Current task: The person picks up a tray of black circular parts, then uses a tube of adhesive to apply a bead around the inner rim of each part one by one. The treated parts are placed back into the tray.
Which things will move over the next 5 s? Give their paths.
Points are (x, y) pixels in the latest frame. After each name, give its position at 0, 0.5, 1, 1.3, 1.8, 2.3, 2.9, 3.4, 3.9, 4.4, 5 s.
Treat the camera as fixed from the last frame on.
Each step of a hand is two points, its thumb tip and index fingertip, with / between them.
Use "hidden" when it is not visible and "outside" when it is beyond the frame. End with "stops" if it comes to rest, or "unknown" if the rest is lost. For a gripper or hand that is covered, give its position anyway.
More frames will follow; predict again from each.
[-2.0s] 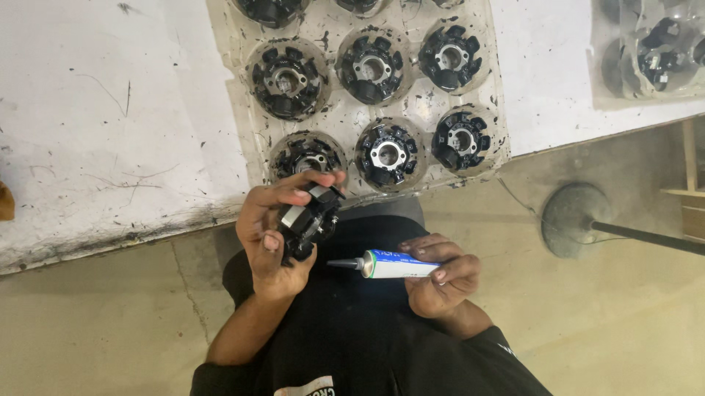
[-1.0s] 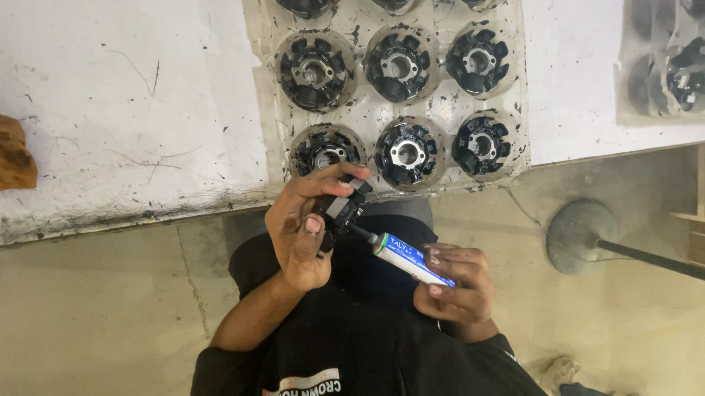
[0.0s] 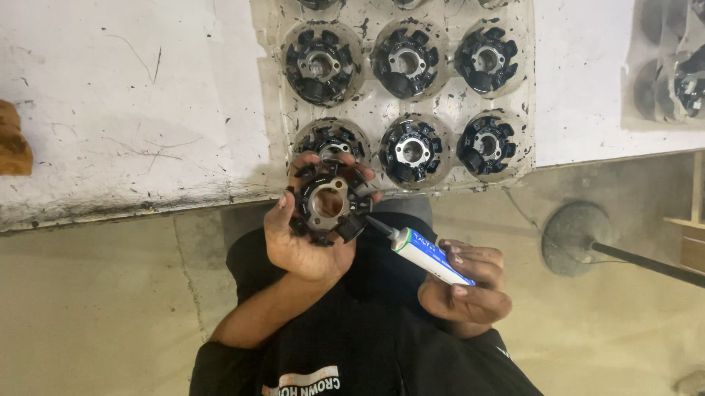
blue and white adhesive tube: (425, 255) (420, 251) (418, 254) (448, 251) (435, 220) (431, 208) (493, 211) (450, 205) (409, 222) (418, 251) (414, 251)
black circular stator: (329, 202) (335, 204) (337, 202) (329, 169) hidden hidden hidden hidden hidden hidden hidden
black circular stator: outside outside outside outside outside (425, 42) (435, 81) (405, 214) (329, 184) (338, 200) (345, 193)
left hand: (281, 198)/(315, 162) (293, 191)/(330, 161) (295, 184)/(335, 163) (282, 147)/(328, 131) unknown
right hand: (435, 260)/(467, 281) (426, 259)/(456, 278) (425, 264)/(454, 281) (455, 274)/(490, 276) (446, 230)/(473, 243) (446, 221)/(472, 231) (503, 226)/(517, 225) (461, 213)/(467, 201) (417, 239)/(448, 239) (432, 259)/(462, 275) (422, 263)/(448, 274)

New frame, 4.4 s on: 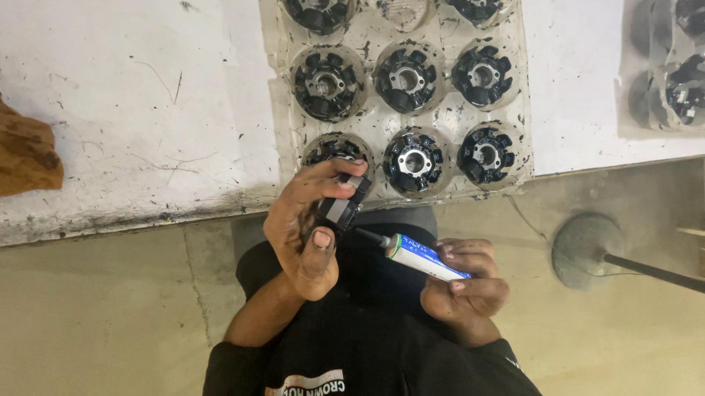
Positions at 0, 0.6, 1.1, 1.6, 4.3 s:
blue and white adhesive tube: (422, 257) (418, 257) (420, 257) (431, 249) (475, 239)
black circular stator: (344, 206) (351, 200) (348, 200) (340, 197) (416, 11)
left hand: (326, 232)/(343, 186) (332, 215)/(354, 181) (327, 210)/(347, 180) (298, 190)/(330, 156) (418, 30)/(401, 10)
right hand: (436, 266)/(466, 280) (426, 270)/(452, 279) (430, 271)/(452, 282) (443, 254)/(471, 274) (482, 254)/(511, 266)

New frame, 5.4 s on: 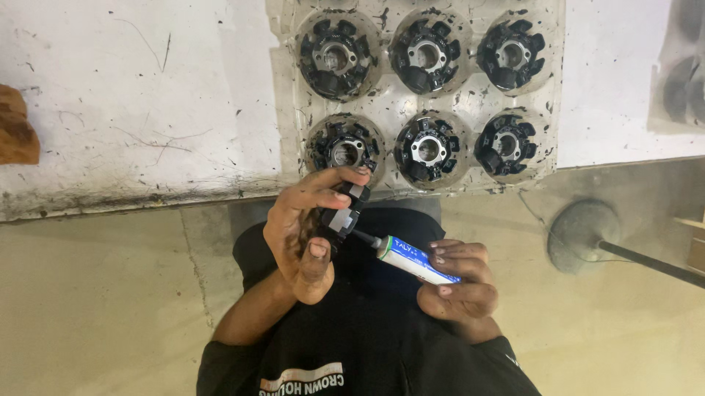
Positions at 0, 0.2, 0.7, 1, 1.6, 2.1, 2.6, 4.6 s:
blue and white adhesive tube: (413, 261) (410, 261) (411, 263) (411, 263) (424, 260) (417, 258) (413, 258) (477, 210)
black circular stator: (343, 216) (345, 215) (346, 215) (344, 211) (334, 204) (336, 205) (333, 206) hidden
left hand: (320, 241)/(340, 196) (323, 238)/(345, 198) (321, 232)/(342, 196) (318, 227)/(337, 195) (292, 203)/(324, 161) (296, 197)/(333, 165) (293, 192)/(335, 166) outside
right hand: (414, 283)/(448, 284) (410, 282)/(440, 288) (412, 280)/(440, 291) (411, 282)/(437, 292) (418, 273)/(460, 288) (420, 270)/(451, 288) (418, 273)/(443, 286) (483, 223)/(506, 231)

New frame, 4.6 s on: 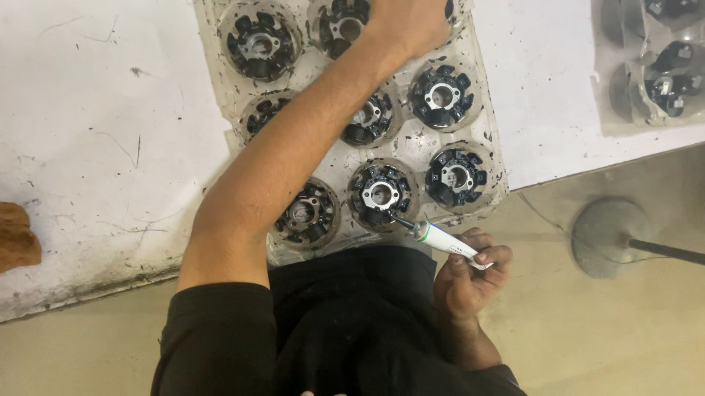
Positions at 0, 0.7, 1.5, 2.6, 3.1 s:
blue and white adhesive tube: (447, 242) (505, 247) (439, 261) (392, 300) (385, 304)
black circular stator: (436, 12) (446, 146) (376, 282) (276, 292) (289, 288)
left hand: (437, 13)/(434, 9) (446, 170)/(426, 155) (379, 322)/(344, 256) (245, 334)/(272, 270) (266, 321)/(288, 265)
right hand: (454, 254)/(479, 259) (514, 263)/(528, 256) (452, 276)/(463, 265) (402, 305)/(439, 322) (401, 316)/(418, 330)

